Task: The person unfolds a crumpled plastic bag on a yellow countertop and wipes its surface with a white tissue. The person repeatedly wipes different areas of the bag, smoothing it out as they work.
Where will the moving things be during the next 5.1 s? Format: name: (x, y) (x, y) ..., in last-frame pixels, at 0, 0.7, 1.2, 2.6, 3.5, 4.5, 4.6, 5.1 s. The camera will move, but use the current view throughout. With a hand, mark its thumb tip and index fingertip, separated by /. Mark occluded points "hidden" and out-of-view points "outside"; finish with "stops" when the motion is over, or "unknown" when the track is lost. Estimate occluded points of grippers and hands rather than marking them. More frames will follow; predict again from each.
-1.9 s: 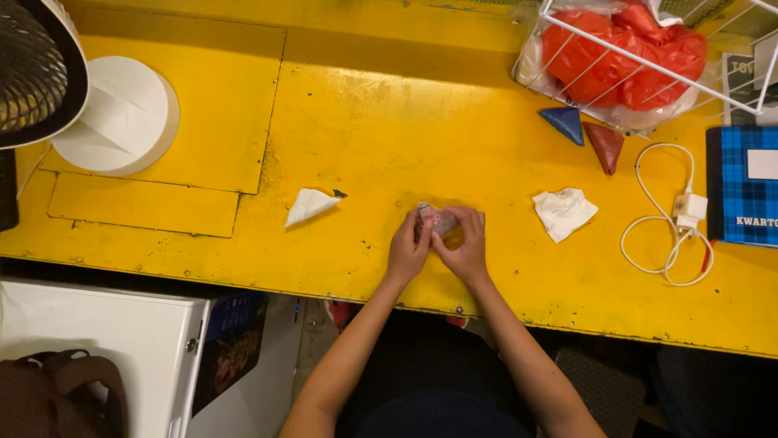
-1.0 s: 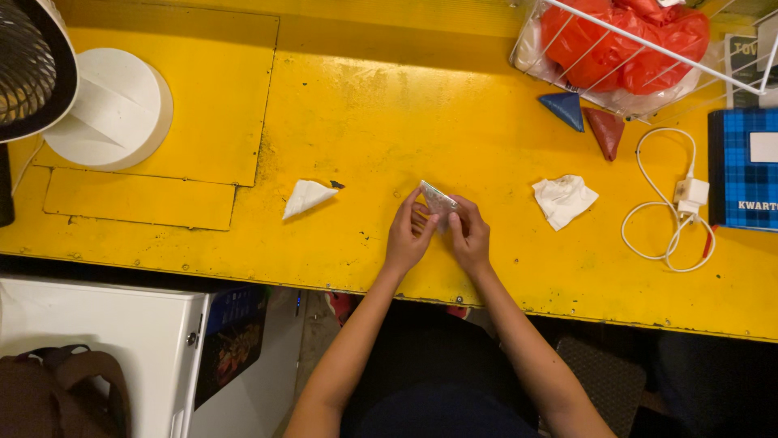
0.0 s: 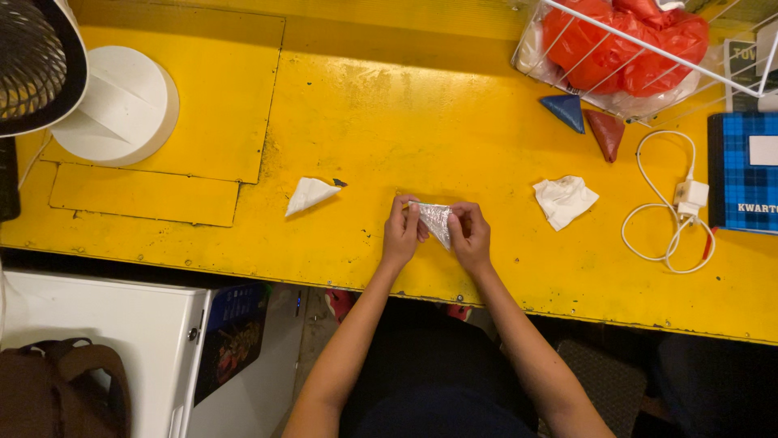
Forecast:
clear printed plastic bag: (435, 221) (437, 228) (439, 225) (438, 227) (440, 225) (444, 208) (444, 207) (433, 202)
left hand: (416, 205)/(418, 204) (418, 203)/(422, 207) (420, 201)/(423, 205) (419, 205)/(422, 209) (414, 201)/(420, 205) (401, 198)/(404, 198) (407, 203)/(405, 201) (407, 202)/(412, 186)
right hand: (451, 216)/(455, 210) (458, 224)/(461, 222) (457, 218)/(458, 216) (451, 230)/(461, 232) (461, 223)/(462, 224) (473, 206)/(479, 185) (475, 205)/(484, 186) (449, 214)/(466, 206)

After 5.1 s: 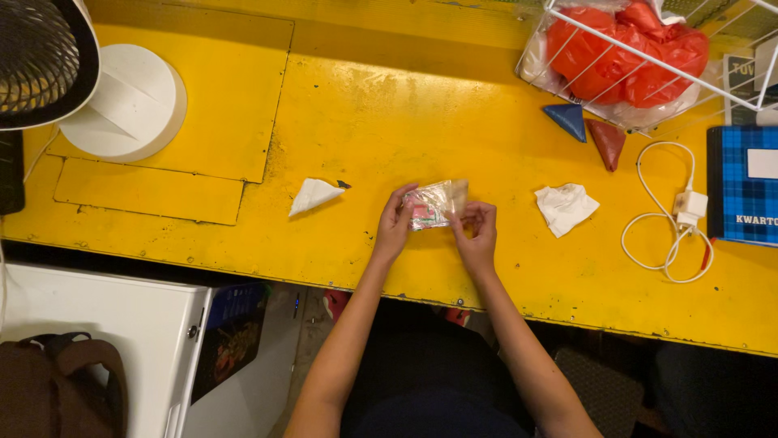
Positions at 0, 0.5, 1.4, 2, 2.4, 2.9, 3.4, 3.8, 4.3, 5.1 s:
clear printed plastic bag: (436, 204) (453, 206) (445, 196) (446, 196) (440, 197) (436, 200) (448, 196) (446, 194) (437, 189) (436, 198)
left hand: (411, 203)/(416, 188) (448, 237)/(442, 200) (424, 216)/(415, 201) (419, 213)/(412, 198) (410, 213)/(405, 196) (396, 207)/(381, 188) (414, 210)/(397, 188) (409, 210)/(402, 202) (415, 248)/(408, 227) (414, 277)/(408, 259)
right hand: (452, 217)/(470, 209) (474, 211)/(486, 222) (476, 216)/(482, 201) (447, 220)/(446, 201) (446, 221)/(444, 203) (447, 222)/(444, 204) (448, 214)/(471, 189) (443, 213)/(447, 198) (433, 216)/(434, 200) (431, 216)/(439, 196)

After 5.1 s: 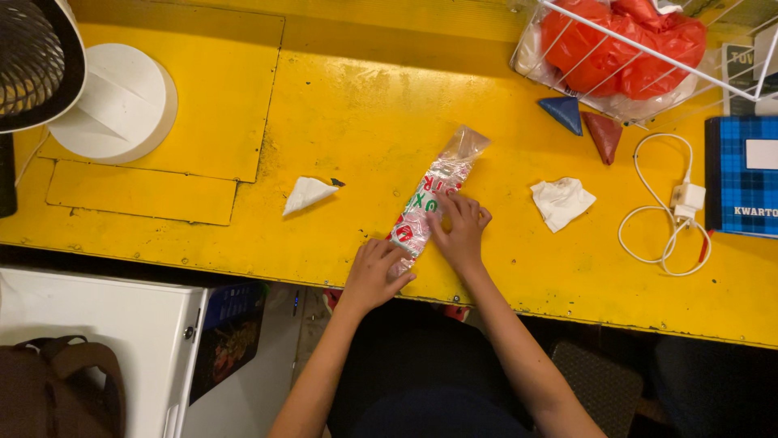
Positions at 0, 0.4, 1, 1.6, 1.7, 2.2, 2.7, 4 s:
clear printed plastic bag: (433, 197) (431, 203) (430, 187) (430, 191) (432, 193) (423, 214) (434, 229) (438, 198)
left hand: (412, 277)/(406, 260) (392, 262)/(396, 251) (417, 265)/(405, 234) (415, 258)/(405, 249) (411, 251)/(403, 248) (373, 256)/(359, 234) (424, 225)/(414, 196) (426, 204)/(414, 182)
right hand: (429, 216)/(436, 195) (424, 227)/(439, 195) (401, 259)/(398, 232) (427, 245)/(435, 213) (429, 243)/(438, 210) (444, 256)/(445, 212) (443, 216)/(466, 202) (451, 213)/(448, 189)

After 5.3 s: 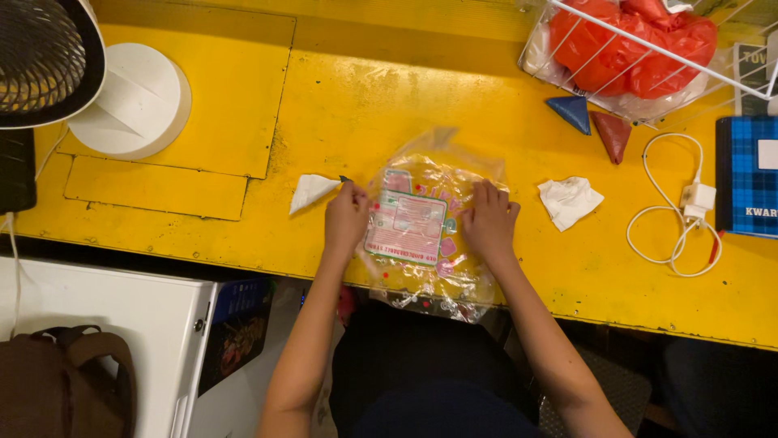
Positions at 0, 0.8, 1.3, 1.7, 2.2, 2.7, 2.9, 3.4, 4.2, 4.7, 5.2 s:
clear printed plastic bag: (428, 223) (432, 210) (434, 211) (435, 212) (430, 214) (432, 215) (434, 217) (434, 216) (435, 217) (435, 211) (424, 150)
left hand: (366, 197)/(360, 194) (365, 194)/(354, 172) (397, 213)/(389, 179) (376, 208)/(371, 208) (332, 202)/(325, 201) (395, 165)/(382, 134) (391, 153)/(378, 122) (394, 140)/(377, 116) (392, 135)/(368, 107) (381, 128)/(345, 103) (441, 247)/(425, 206)
right hand: (468, 210)/(478, 183) (465, 208)/(483, 181) (470, 204)/(483, 177) (474, 203)/(485, 174) (480, 201)/(490, 173) (480, 201)/(489, 173) (480, 202)/(490, 174) (479, 203)/(490, 174) (480, 203)/(489, 174) (478, 201)/(490, 173) (504, 185)/(530, 159)

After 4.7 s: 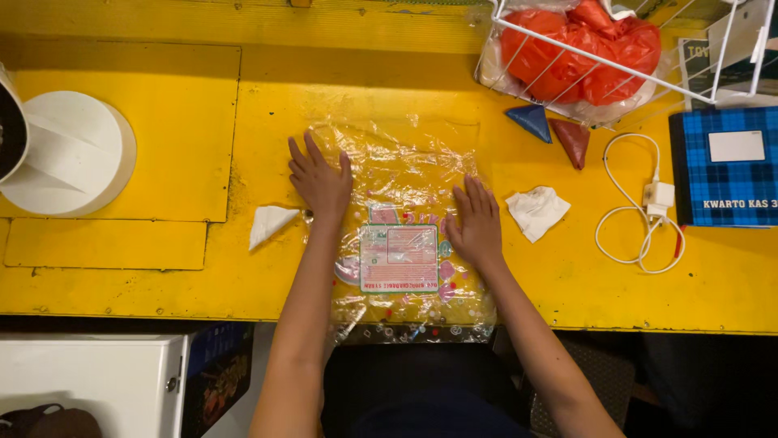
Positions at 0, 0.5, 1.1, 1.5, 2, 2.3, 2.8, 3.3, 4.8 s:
clear printed plastic bag: (407, 231) (389, 173) stops
crumpled white tissue: (537, 212) (537, 212) (451, 232) (403, 265) (466, 196) (498, 160) (461, 195) (396, 272) (399, 268)
left hand: (344, 153)/(304, 132) (417, 268)/(396, 229) (406, 285)/(382, 239) (409, 297)/(379, 243) (409, 303)/(380, 244) (410, 304)/(380, 243) (398, 294)/(370, 253) (399, 306)/(384, 273) (398, 300)/(373, 265)
right hand: (449, 217)/(458, 188) (473, 199)/(494, 172) (452, 245)/(449, 232) (403, 278)/(401, 271) (468, 199)/(467, 197) (501, 163)/(501, 160) (467, 192)/(471, 194) (403, 273)/(402, 267) (402, 266)/(401, 258)

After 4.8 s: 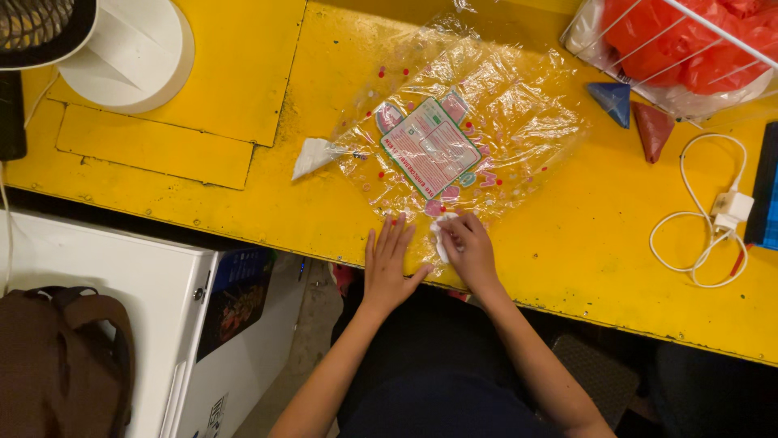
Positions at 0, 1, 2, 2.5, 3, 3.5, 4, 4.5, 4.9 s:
clear printed plastic bag: (452, 135) (454, 134) (452, 139) (456, 144) (494, 171) stops
crumpled white tissue: (442, 234) (570, 117) (518, 139) (548, 115) (471, 213) (475, 207) (579, 133) (433, 229) (444, 204)
left hand: (430, 266)/(413, 226) (434, 271)/(403, 217) (434, 274)/(383, 216) (433, 280)/(387, 219) (437, 270)/(396, 214) (433, 275)/(392, 215) (433, 276)/(391, 214) (426, 259)/(386, 205) (429, 267)/(391, 203)
right hand: (442, 233)/(442, 224) (569, 121)/(570, 117) (517, 140)/(518, 137) (548, 112)/(549, 108) (472, 211)/(470, 207) (467, 207)/(466, 204) (580, 138)/(582, 136) (435, 234)/(434, 229) (444, 208)/(441, 205)

